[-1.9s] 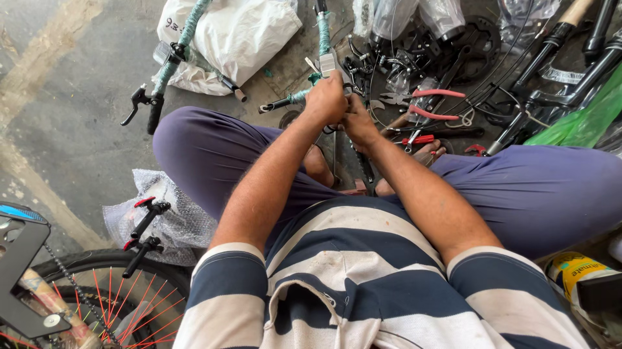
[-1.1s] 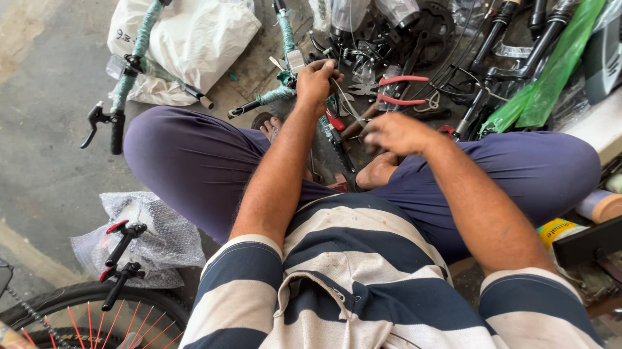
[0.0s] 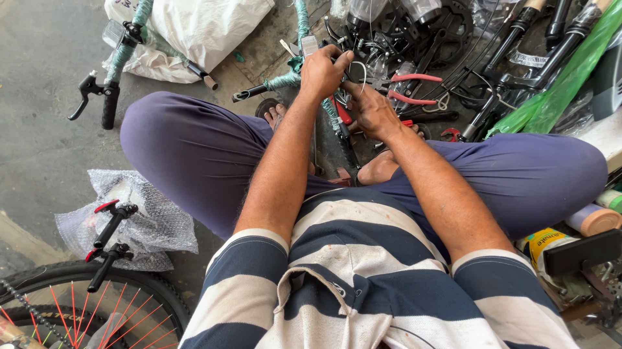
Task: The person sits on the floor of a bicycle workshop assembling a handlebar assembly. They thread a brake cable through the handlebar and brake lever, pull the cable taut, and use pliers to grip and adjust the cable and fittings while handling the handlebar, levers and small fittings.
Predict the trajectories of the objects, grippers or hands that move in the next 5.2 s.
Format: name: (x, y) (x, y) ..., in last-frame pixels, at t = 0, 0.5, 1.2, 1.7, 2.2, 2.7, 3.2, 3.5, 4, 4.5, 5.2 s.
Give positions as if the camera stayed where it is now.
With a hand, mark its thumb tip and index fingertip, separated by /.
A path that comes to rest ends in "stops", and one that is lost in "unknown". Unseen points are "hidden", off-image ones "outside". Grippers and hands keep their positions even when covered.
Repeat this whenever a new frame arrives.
silver inner brake cable: (363, 70) (342, 80) (357, 92) (370, 77) hidden hidden hidden hidden (364, 68) (495, 53) (548, 85)
black brake cable housing: (347, 74) (337, 79) (343, 84) (350, 76) (357, 89) (348, 88) (314, 110) (313, 99) (311, 97) (348, 84) (471, 94)
left hand: (350, 54)/(340, 59) (334, 42)/(326, 49) (341, 47)/(318, 64) (346, 45)/(326, 60) (353, 53)/(336, 70) (333, 62)/(324, 73) (348, 42)/(327, 38) (326, 9)/(310, 13) (340, 24)/(327, 15) (361, 95)/(356, 74) (456, 106)/(455, 95)
right hand: (351, 120)/(346, 92) (365, 107)/(348, 91) (341, 112)/(344, 109) (354, 88)/(362, 86) (337, 95)/(351, 106) (342, 126)/(351, 102) (368, 122)/(368, 106) (368, 134)/(359, 115) (377, 103)/(374, 99) (463, 78)/(467, 70) (608, 67)/outside

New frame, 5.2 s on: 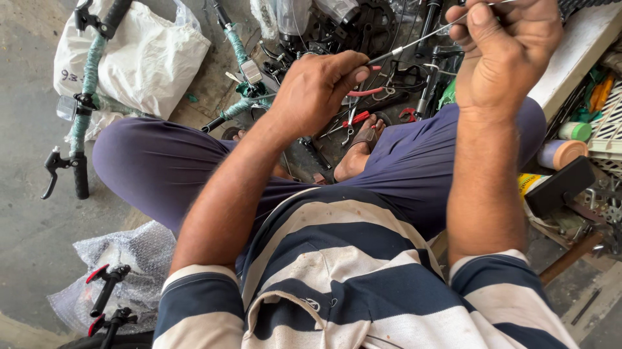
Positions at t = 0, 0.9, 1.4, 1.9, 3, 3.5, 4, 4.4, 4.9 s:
silver inner brake cable: (437, 31) (377, 73) (350, 93) hidden (415, 62) (416, 52) (417, 38) (426, 27) (420, 29)
black brake cable housing: (377, 60) (357, 90) (338, 91) hidden (117, 78) (50, 88) (140, 39) (193, 10) (175, 1)
left hand: (367, 74)/(365, 65) (341, 96)/(343, 87) (328, 98)/(332, 87) outside/(285, 33) outside outside unknown
right hand: (481, 0)/outside (374, 88)/(367, 81) (376, 93)/(370, 87) (326, 119)/(356, 63) (567, 87)/(565, 86) unknown

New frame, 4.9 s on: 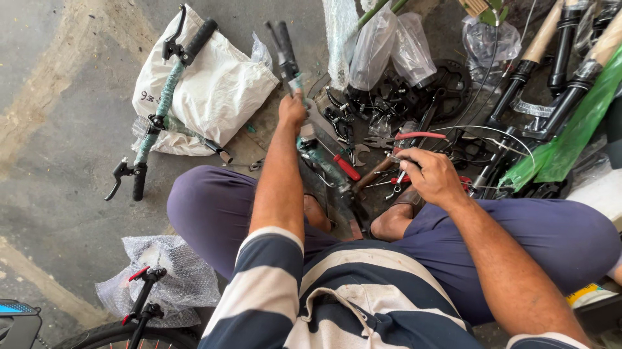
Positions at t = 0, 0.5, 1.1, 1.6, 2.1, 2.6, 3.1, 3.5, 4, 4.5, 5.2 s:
teal-wrapped handlebar with stem and brake levers: (307, 144) hidden (293, 321) (285, 279) (280, 257) (267, 287) outside (259, 259) (252, 192) (291, 162) (327, 165)
silver inner brake cable: (501, 132) (508, 151) hidden hidden hidden (346, 162) (442, 103) (499, 136) (531, 74) (572, 6) outside
black brake cable housing: (263, 56) (249, 58) (240, 163) (229, 134) (283, 140) (282, 127) (218, 149) (224, 137) (236, 113) (292, 148) (318, 193)
left hand: (300, 83)/(303, 93) (266, 60)/(270, 61) (318, 129)/(323, 103) (265, 134)/(281, 92) (345, 164)/(318, 103) (328, 134)/(302, 96) (173, 56)/(177, 54) (289, 73)/(271, 57) (280, 105)/(259, 74) (340, 153)/(300, 111) (375, 204)/(328, 151)
right hand: (403, 163)/(399, 154) (412, 151)/(409, 141) (364, 120)/(353, 95) (346, 126)/(327, 112) (361, 115)/(352, 103) (368, 149)/(374, 131) (567, 194)/(560, 188) (441, 223)/(437, 221) (454, 171)/(466, 158) (458, 203)/(470, 189) (334, 253)/(337, 265)

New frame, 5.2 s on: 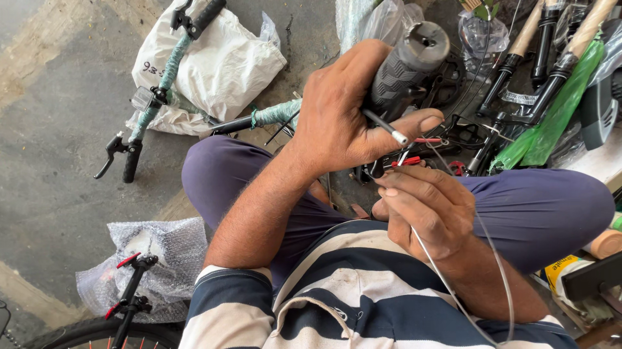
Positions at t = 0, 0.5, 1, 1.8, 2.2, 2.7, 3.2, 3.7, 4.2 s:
teal-wrapped handlebar with stem and brake levers: (350, 126) (338, 119) (356, 94) (366, 99) (367, 105) (380, 86) (374, 79) stops
silver inner brake cable: (503, 281) (558, 214) (524, 51) (397, 168) (381, 183) (417, 199) stops
black brake cable housing: (374, 119) (372, 72) outside outside outside outside outside outside outside
left hand: (434, 123)/(388, 75) (433, 75)/(392, 37) outside outside outside outside outside outside outside
right hand: (380, 188)/(392, 189) (380, 157)/(385, 151) (379, 104)/(385, 99) (373, 127)/(375, 126) (358, 154)/(358, 143) (479, 10)/outside (458, 26)/(468, 12) (449, 25)/(465, 13) (405, 62)/(411, 45)

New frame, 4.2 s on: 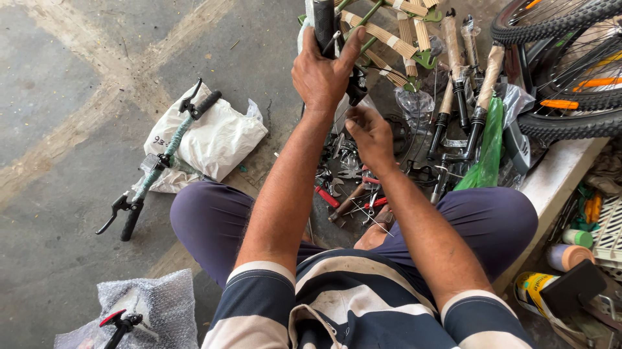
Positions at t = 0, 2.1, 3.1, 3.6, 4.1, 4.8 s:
teal-wrapped handlebar with stem and brake levers: (321, 131) (279, 119) (278, 194) stops
silver inner brake cable: (373, 219) (442, 131) (464, 157) (428, 232) (428, 229) (388, 210)
black brake cable housing: (329, 45) hidden (139, 206) (296, 129) (292, 125) (314, 149)
left hand: (362, 36)/(330, 45) (286, 105)/(267, 85) (186, 209)/(162, 182) (299, 136)/(305, 120) (287, 133)/(293, 118) (305, 152)/(313, 140)
right hand: (348, 119)/(351, 109) (500, 132)/(498, 136) (445, 107)/(449, 102) (408, 142)/(416, 134) (411, 142)/(419, 134) (348, 153)/(345, 131)

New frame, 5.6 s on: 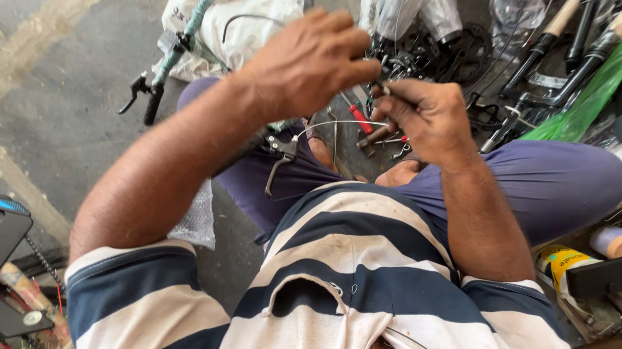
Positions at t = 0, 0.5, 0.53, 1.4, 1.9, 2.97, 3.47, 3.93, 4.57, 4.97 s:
silver inner brake cable: (345, 121) (371, 169) (372, 172) (372, 97) (322, 105) hidden hidden hidden hidden hidden
black brake cable housing: (267, 19) (430, 56) (441, 59) (458, 48) (396, 63) hidden (388, 29) (360, 61) (315, 112) (317, 87)
left hand: (349, 74)/(362, 64) (389, 134)/(389, 119) (398, 141)/(398, 126) (358, 122)/(352, 122) (316, 107)/(312, 103) (365, 66)/(354, 52) (374, 32)/(378, 34) (317, 96)/(318, 93) (312, 99)/(317, 72) (316, 91)/(317, 73)
right hand: (389, 104)/(384, 92) (436, 75)/(400, 86) (449, 65)/(408, 77) (454, 32)/(450, 32) (369, 67)/(372, 66) (311, 108)/(312, 103) (405, 30)/(397, 27) (342, 85)/(341, 56) (321, 103)/(325, 83) (325, 95)/(330, 88)

